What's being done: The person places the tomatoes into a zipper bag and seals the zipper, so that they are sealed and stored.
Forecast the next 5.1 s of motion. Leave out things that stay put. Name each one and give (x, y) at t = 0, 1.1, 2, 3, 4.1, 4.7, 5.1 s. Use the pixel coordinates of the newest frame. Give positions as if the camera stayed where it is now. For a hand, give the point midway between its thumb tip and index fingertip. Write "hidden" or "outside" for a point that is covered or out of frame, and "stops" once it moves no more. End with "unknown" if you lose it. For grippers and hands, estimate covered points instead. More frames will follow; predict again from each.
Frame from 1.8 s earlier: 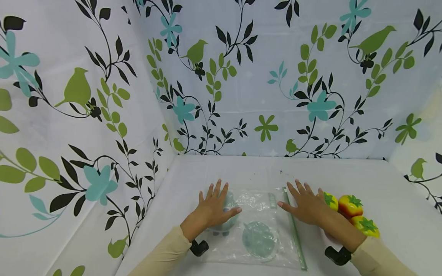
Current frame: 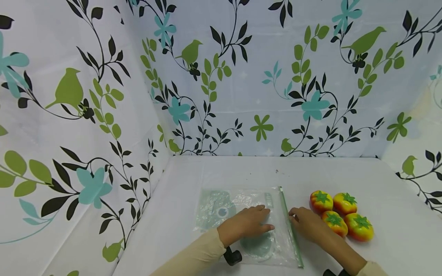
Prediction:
left hand: (268, 218) (277, 214) (276, 215) (256, 212) (243, 215) stops

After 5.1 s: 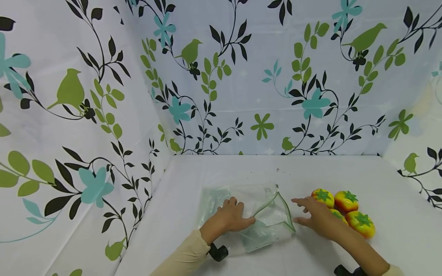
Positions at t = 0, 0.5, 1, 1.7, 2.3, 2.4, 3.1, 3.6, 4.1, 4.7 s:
right hand: (288, 211) (311, 199) (340, 199) (364, 219) (361, 224) (361, 224) (360, 226) (360, 226) (362, 226) (366, 221)

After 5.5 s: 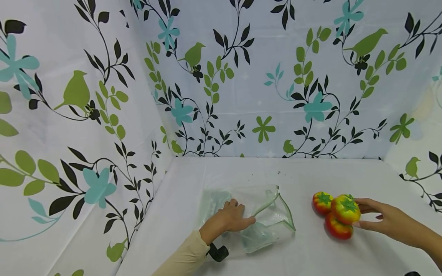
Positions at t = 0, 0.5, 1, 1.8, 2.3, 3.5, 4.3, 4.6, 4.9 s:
yellow-red tomato: (345, 209) (318, 211) (302, 210) (287, 212) (287, 211) (275, 215) (267, 215) (266, 215) (263, 213)
right hand: (347, 210) (321, 212) (305, 211) (289, 214) (289, 213) (278, 217) (273, 220) (269, 220) (267, 221)

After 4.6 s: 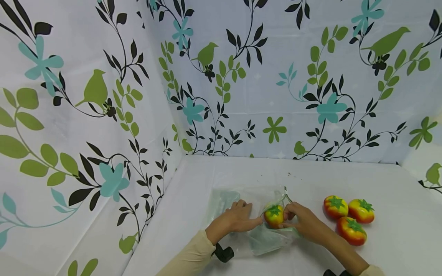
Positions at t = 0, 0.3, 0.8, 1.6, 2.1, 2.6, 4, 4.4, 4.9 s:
yellow-red tomato: (275, 216) (272, 214) (267, 209) (262, 200) stops
right hand: (278, 222) (275, 222) (271, 220) (265, 215) (266, 215) (286, 213) (364, 207) (362, 210) (362, 211)

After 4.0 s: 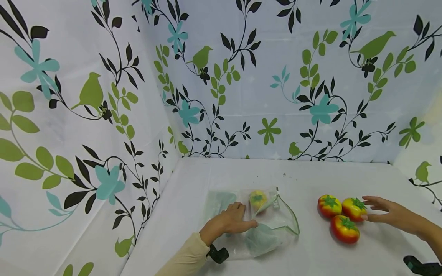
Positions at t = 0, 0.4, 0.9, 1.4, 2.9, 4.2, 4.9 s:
yellow-red tomato: (354, 209) (354, 209) (354, 209) (353, 209) (330, 195) (290, 215) (286, 215)
right hand: (357, 205) (355, 208) (355, 209) (354, 207) (330, 195) (289, 213) (286, 212)

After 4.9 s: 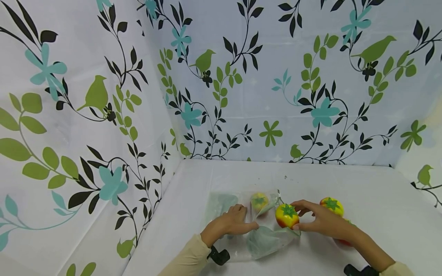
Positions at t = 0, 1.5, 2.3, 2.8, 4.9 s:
clear zipper bag with green seal: (252, 225) (249, 226) (247, 225) (245, 222) (245, 219)
yellow-red tomato: (287, 216) (271, 222) (266, 223) (265, 220) hidden
right hand: (287, 214) (278, 224) (271, 226) (269, 225) (250, 224)

